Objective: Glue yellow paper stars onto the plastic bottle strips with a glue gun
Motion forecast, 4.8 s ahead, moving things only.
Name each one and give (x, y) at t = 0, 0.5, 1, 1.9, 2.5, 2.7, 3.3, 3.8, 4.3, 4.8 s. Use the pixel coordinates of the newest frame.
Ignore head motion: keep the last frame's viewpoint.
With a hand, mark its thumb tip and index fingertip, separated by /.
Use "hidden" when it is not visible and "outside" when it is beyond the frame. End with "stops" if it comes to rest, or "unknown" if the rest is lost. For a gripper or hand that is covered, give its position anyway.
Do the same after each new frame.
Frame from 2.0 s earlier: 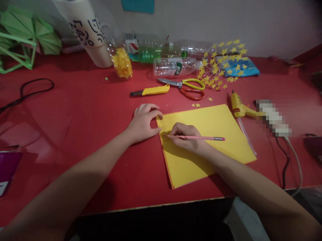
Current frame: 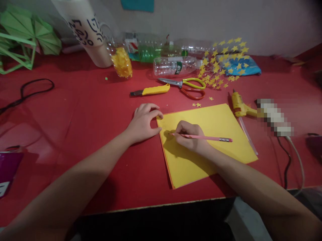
pink pencil: (201, 137) (201, 140) (199, 143) (204, 126) (199, 117) (204, 117) (199, 134) stops
yellow paper sheet: (207, 143) (207, 143) (207, 143) (207, 143) (205, 137) stops
right hand: (175, 135)/(180, 137) (175, 138)/(177, 139) (173, 140)/(176, 142) (175, 125)/(179, 131) (174, 117)/(177, 118) (176, 119)/(178, 120) (173, 135)/(176, 137) (173, 136)/(175, 138) (171, 135)/(175, 137) (172, 133)/(175, 135)

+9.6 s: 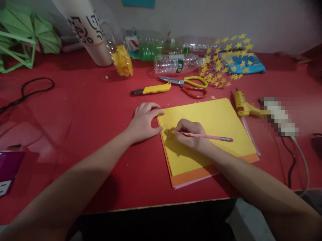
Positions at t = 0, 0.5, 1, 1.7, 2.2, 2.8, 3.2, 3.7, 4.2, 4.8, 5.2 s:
pink pencil: (202, 136) (204, 135) (203, 137) (201, 140) (200, 141) (205, 125) (204, 131) (202, 138) stops
right hand: (174, 133)/(179, 136) (176, 132)/(181, 135) (176, 134)/(180, 137) (174, 137)/(176, 141) (174, 138)/(176, 141) (176, 123)/(180, 127) (177, 131)/(178, 130) (176, 139)/(178, 140) (176, 140)/(178, 142) (175, 139)/(178, 140) (176, 137)/(179, 138)

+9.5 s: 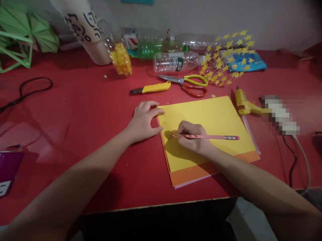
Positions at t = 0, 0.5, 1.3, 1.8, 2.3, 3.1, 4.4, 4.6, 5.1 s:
pink pencil: (206, 137) (206, 138) (202, 142) (205, 132) (205, 126) (202, 138) (203, 143) (203, 142) (204, 140)
right hand: (178, 136)/(182, 138) (178, 137)/(182, 138) (174, 141)/(178, 143) (177, 134)/(180, 135) (178, 119)/(181, 122) (176, 138)/(178, 137) (174, 142)/(177, 145) (174, 141)/(179, 144) (174, 138)/(179, 140)

